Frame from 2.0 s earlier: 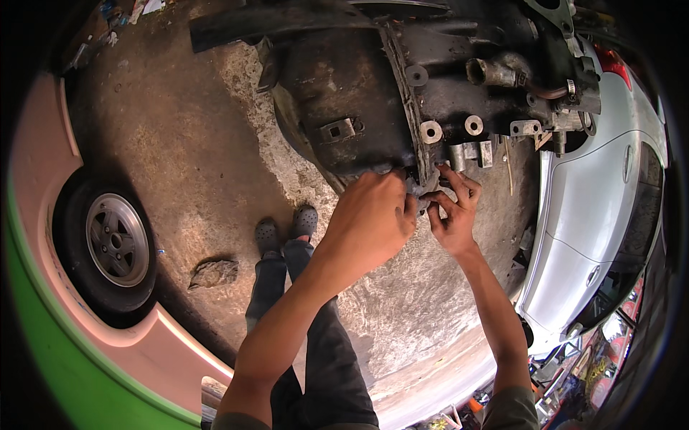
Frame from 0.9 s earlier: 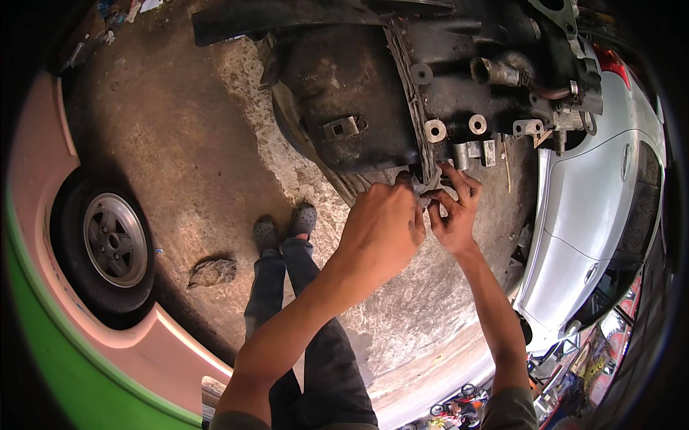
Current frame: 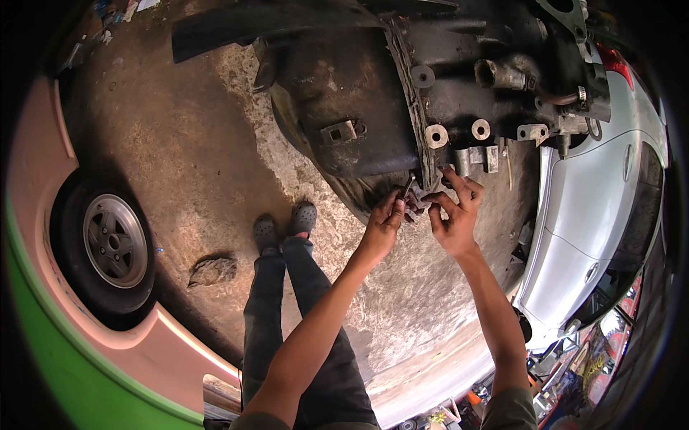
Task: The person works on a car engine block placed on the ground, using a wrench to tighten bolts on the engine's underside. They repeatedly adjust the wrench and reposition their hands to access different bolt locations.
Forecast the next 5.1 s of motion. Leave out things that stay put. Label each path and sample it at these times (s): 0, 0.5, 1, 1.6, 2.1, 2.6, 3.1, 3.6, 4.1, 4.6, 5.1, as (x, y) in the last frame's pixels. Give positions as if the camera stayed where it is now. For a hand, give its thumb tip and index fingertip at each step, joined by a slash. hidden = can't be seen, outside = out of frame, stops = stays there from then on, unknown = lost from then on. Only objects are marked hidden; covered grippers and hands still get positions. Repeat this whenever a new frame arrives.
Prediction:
small metal wrench: (407, 189) (409, 187) (401, 186) (391, 181) (395, 181) (401, 177) (400, 175) (410, 201) (380, 186) (383, 178) (394, 176)
left hand: (404, 200)/(406, 193) (402, 186)/(408, 185) (397, 185)/(407, 192) (387, 185)/(386, 181) (398, 182)/(393, 177) (401, 183)/(395, 184) (403, 179)/(398, 178) (408, 219)/(408, 210) (384, 197)/(381, 186) (389, 181)/(392, 185) (395, 180)/(398, 190)
right hand: (437, 207)/(430, 201) (436, 206)/(430, 201) (437, 207)/(431, 199) (435, 206)/(429, 200) (434, 206)/(428, 199) (434, 205)/(427, 200) (433, 209)/(426, 203) (431, 216)/(423, 208) (429, 217)/(419, 206) stops

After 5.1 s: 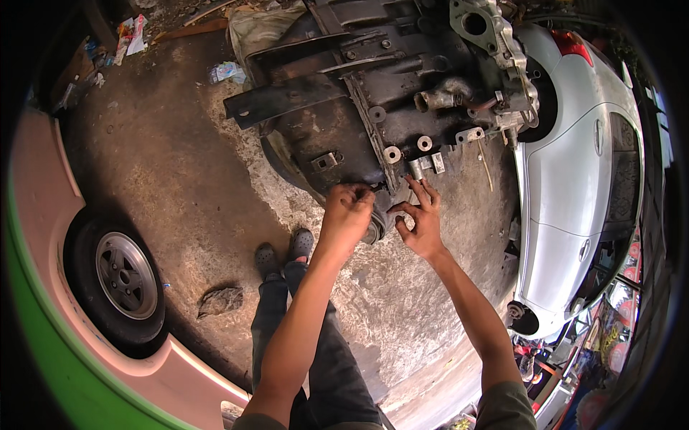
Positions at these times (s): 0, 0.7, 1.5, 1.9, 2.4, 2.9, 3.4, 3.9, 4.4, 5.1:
small metal wrench: (369, 189) (384, 210) (381, 202) (369, 203) (372, 193) (374, 190) (374, 191) (378, 195) (382, 199) (389, 201)
left hand: (370, 192)/(374, 200) (392, 232)/(384, 215) (384, 217)/(375, 209) (368, 216)/(368, 210) (372, 196)/(366, 200) (373, 192)/(365, 192) (369, 194)/(364, 195) (379, 198)/(372, 203) (387, 224)/(380, 213) (389, 207)/(390, 203)

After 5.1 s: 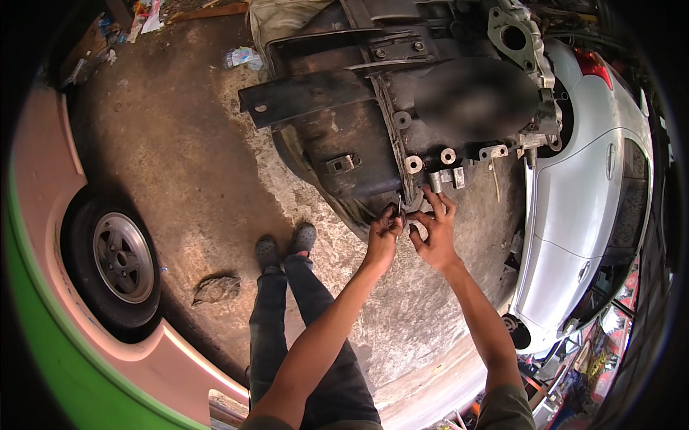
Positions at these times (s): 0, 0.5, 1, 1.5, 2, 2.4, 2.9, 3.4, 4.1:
small metal wrench: (399, 206) (399, 207) (393, 210) (379, 199) (389, 197) (394, 203) (399, 209) (399, 213) (380, 210)
left hand: (399, 213)/(400, 209) (397, 213)/(398, 206) (392, 221)/(393, 212) (381, 204)/(370, 203) (388, 201)/(379, 203) (399, 216)/(394, 213) (407, 221)/(399, 215) (404, 220)/(402, 216) (388, 214)/(387, 208)

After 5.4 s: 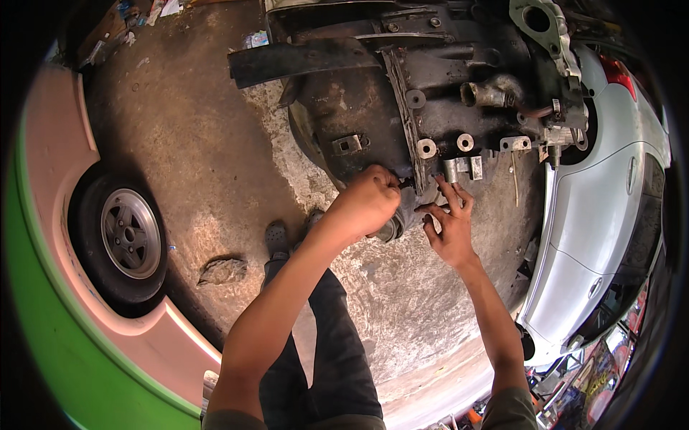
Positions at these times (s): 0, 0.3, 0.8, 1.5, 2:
left hand: (394, 190)/(395, 193) (393, 186)/(391, 183) (397, 186)/(391, 184) (393, 181)/(384, 184) (402, 179)/(392, 180)

